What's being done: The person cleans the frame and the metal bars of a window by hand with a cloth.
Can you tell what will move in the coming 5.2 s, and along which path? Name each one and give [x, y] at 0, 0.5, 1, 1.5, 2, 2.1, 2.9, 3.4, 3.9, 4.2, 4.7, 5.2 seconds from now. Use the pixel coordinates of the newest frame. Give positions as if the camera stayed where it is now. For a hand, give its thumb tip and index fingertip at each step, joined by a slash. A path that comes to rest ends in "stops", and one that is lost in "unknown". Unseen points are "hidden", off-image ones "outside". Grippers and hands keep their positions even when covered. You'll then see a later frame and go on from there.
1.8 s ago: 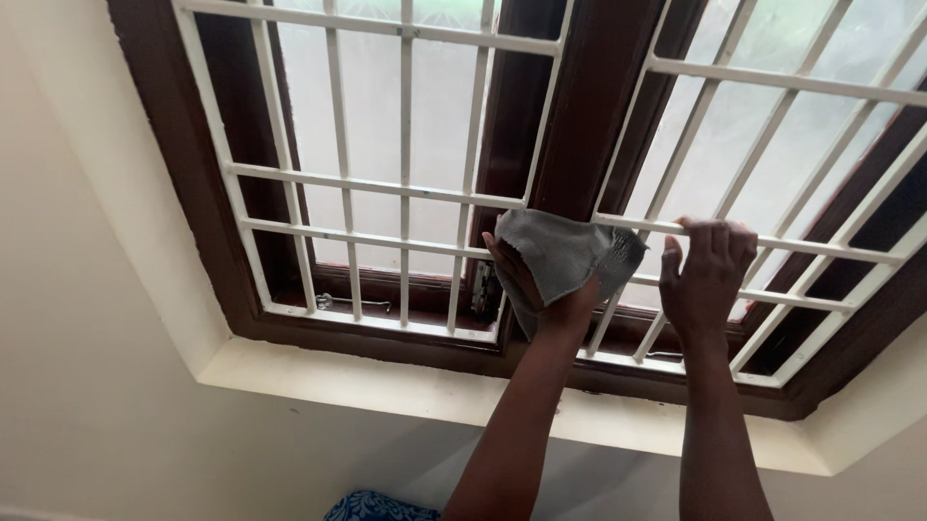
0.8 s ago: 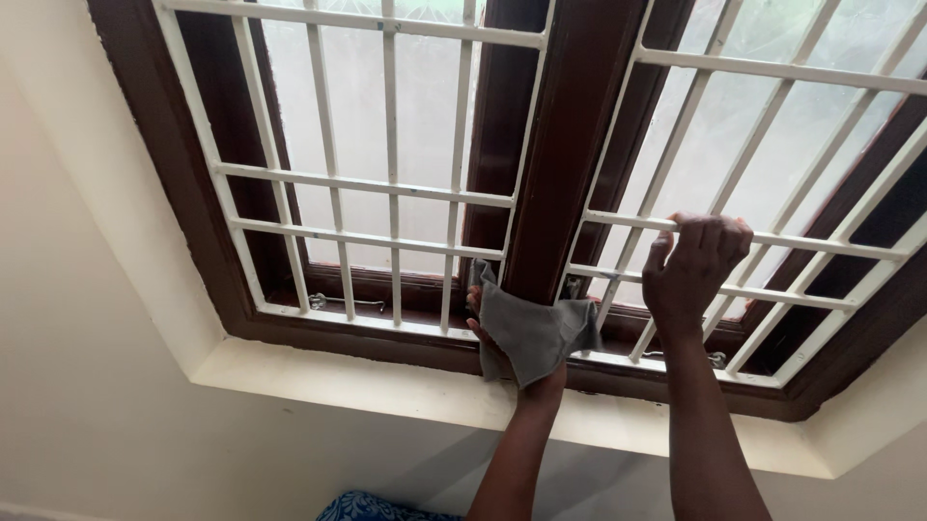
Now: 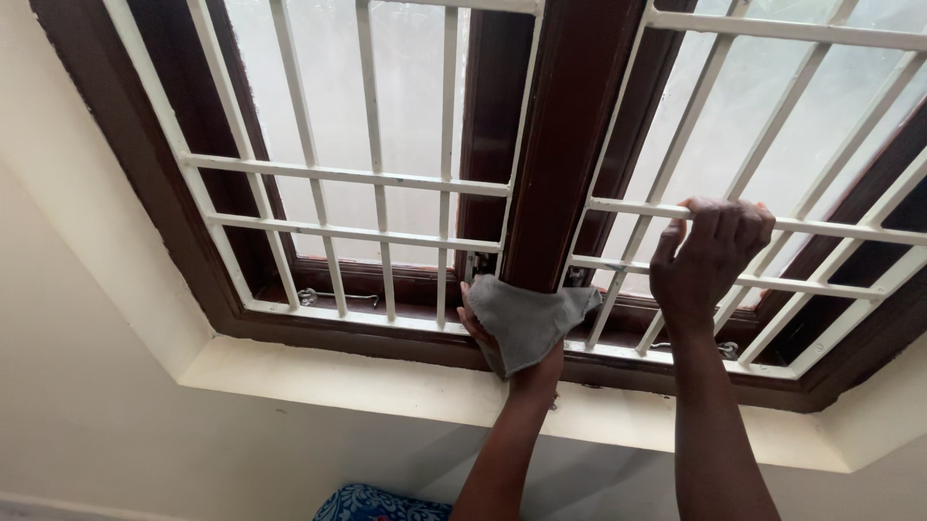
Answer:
grey cleaning cloth: [524, 320] [523, 340] [518, 353] [523, 356] [526, 305] [525, 311] [514, 359] [533, 243] [564, 98] [569, 105] [547, 233] [546, 330]
left hand: [562, 306]/[471, 291] [565, 332]/[482, 308] [565, 346]/[488, 316] [570, 348]/[486, 318] [578, 297]/[527, 264] [577, 306]/[526, 272] [545, 341]/[514, 328] [608, 257]/[587, 237] [642, 86]/[600, 74] [642, 123]/[572, 77] [601, 237]/[553, 205] [583, 318]/[526, 276]
right hand: [682, 226]/[687, 214] [687, 229]/[695, 214] [687, 229]/[697, 210] [688, 233]/[700, 210] [685, 234]/[693, 216] [686, 231]/[693, 212] [696, 229]/[706, 206] [701, 232]/[711, 205] [687, 229]/[694, 212] [689, 228]/[695, 215] [692, 234]/[704, 213] [683, 233]/[699, 202]

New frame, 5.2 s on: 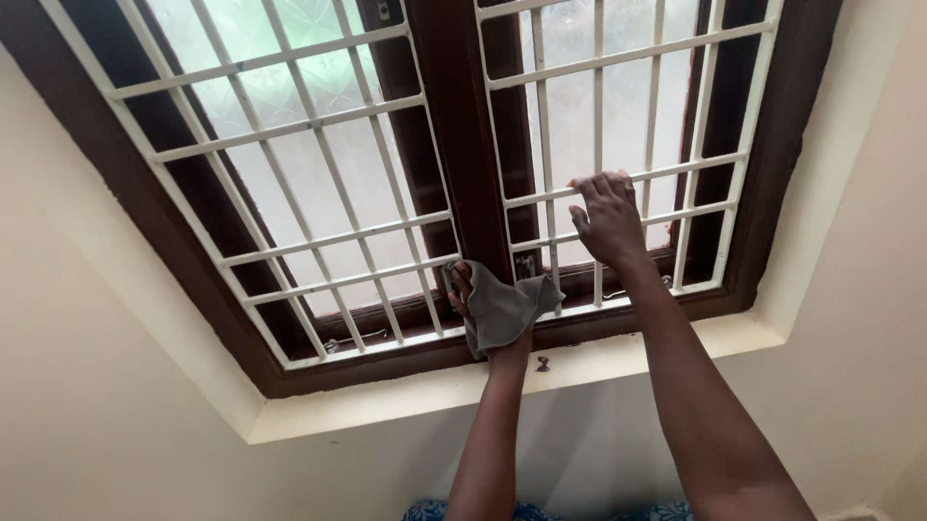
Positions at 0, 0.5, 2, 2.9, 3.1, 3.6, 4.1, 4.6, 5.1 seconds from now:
grey cleaning cloth: [503, 307] [470, 204] [472, 177] [466, 283] [470, 291] [492, 256] [490, 263] [496, 275] [500, 277]
left hand: [528, 290]/[475, 271] [510, 177]/[427, 158] [512, 157]/[438, 151] [525, 280]/[477, 262] [528, 288]/[492, 270] [517, 230]/[497, 231] [509, 241]/[454, 245] [518, 259]/[439, 262] [513, 261]/[446, 256]
right hand: [571, 208]/[574, 185] [569, 210]/[571, 180] [571, 219]/[574, 195] [572, 220]/[576, 191] [570, 220]/[574, 193] [566, 222]/[569, 196] [568, 218]/[571, 203] stops

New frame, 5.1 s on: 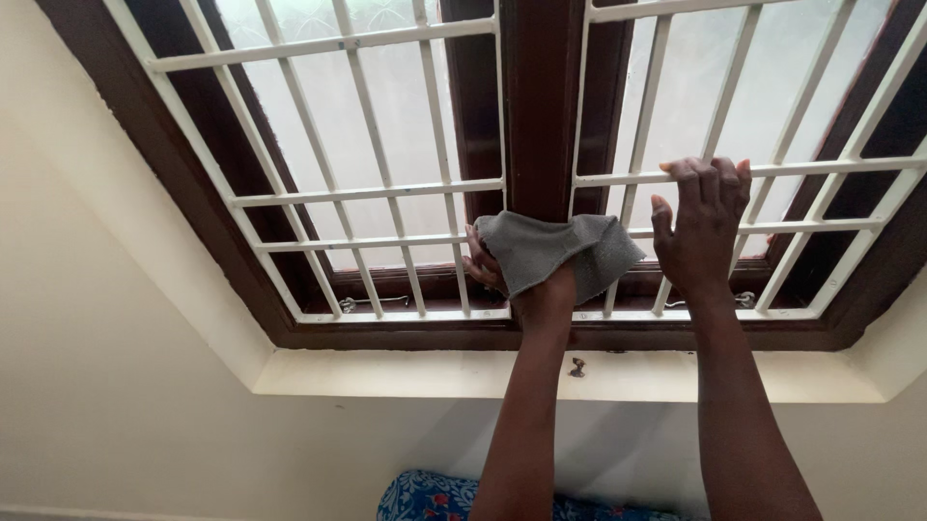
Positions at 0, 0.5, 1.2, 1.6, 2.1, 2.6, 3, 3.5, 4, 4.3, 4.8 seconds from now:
grey cleaning cloth: [553, 252] [544, 247] [560, 159] [533, 104] [529, 126] [532, 177] [543, 124] [527, 94] [526, 157] [543, 205] [734, 233]
left hand: [573, 234]/[493, 217] [572, 255]/[514, 220] [441, 98]/[433, 103] [448, 117]/[444, 120] [436, 125]/[452, 138] [434, 121]/[432, 122] [439, 121]/[447, 118] [444, 125]/[450, 129] stops
right hand: [654, 198]/[668, 173] [564, 285]/[561, 270] [512, 134]/[565, 75] [501, 71]/outside [492, 110]/[580, 33] [490, 156]/[578, 98] [493, 104]/[588, 27] [489, 57]/outside [481, 129]/[577, 68] [498, 177]/[576, 125] [523, 211]/[544, 170]

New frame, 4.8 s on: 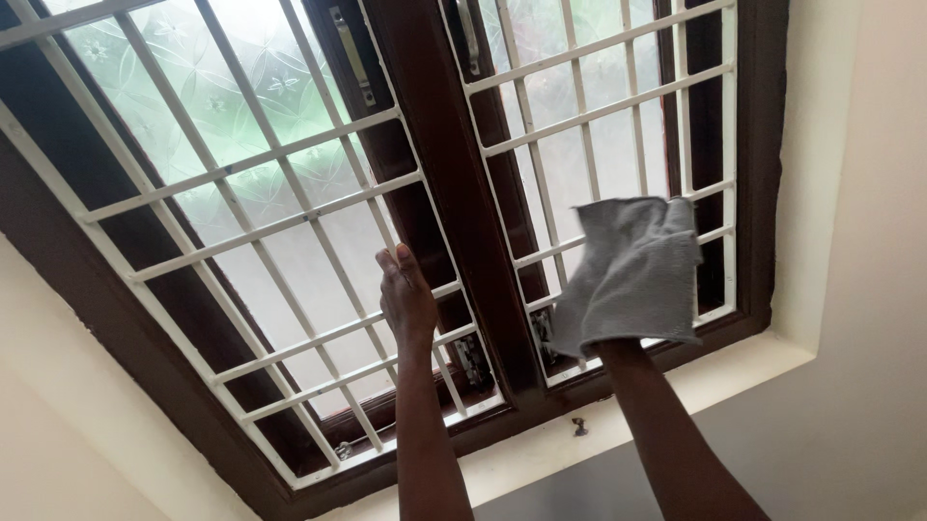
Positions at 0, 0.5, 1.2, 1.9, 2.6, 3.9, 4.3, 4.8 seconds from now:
grey cleaning cloth: [632, 272] [528, 300] [659, 248] [626, 236] [475, 198] [720, 99] [611, 117] [489, 143]
left hand: [399, 250]/[395, 253] [391, 250]/[387, 259] [387, 246]/[374, 258] [397, 236]/[391, 246] [407, 241]/[396, 248] [396, 251]/[383, 261] [399, 243]/[390, 253] [407, 239]/[393, 246]
right hand: [478, 301]/[485, 264] [496, 307]/[499, 271] [605, 259]/[621, 204] [579, 209]/[627, 185] [424, 212]/[435, 152] [661, 66]/[734, 22] [555, 88]/[586, 49] [414, 145]/[441, 73]

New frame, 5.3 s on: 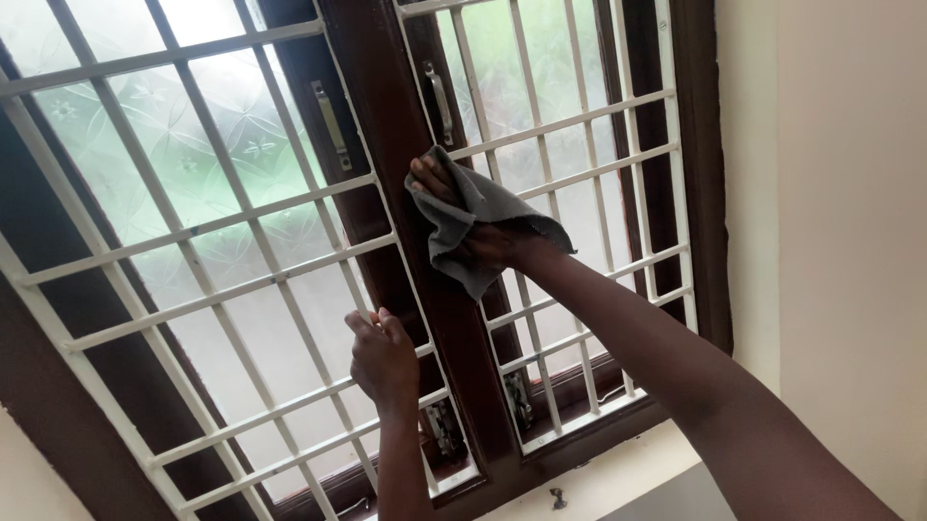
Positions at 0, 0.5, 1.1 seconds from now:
grey cleaning cloth: [475, 220] [512, 177] [665, 133]
right hand: [432, 235]/[411, 180] [469, 198]/[453, 154] [612, 119]/[652, 71]

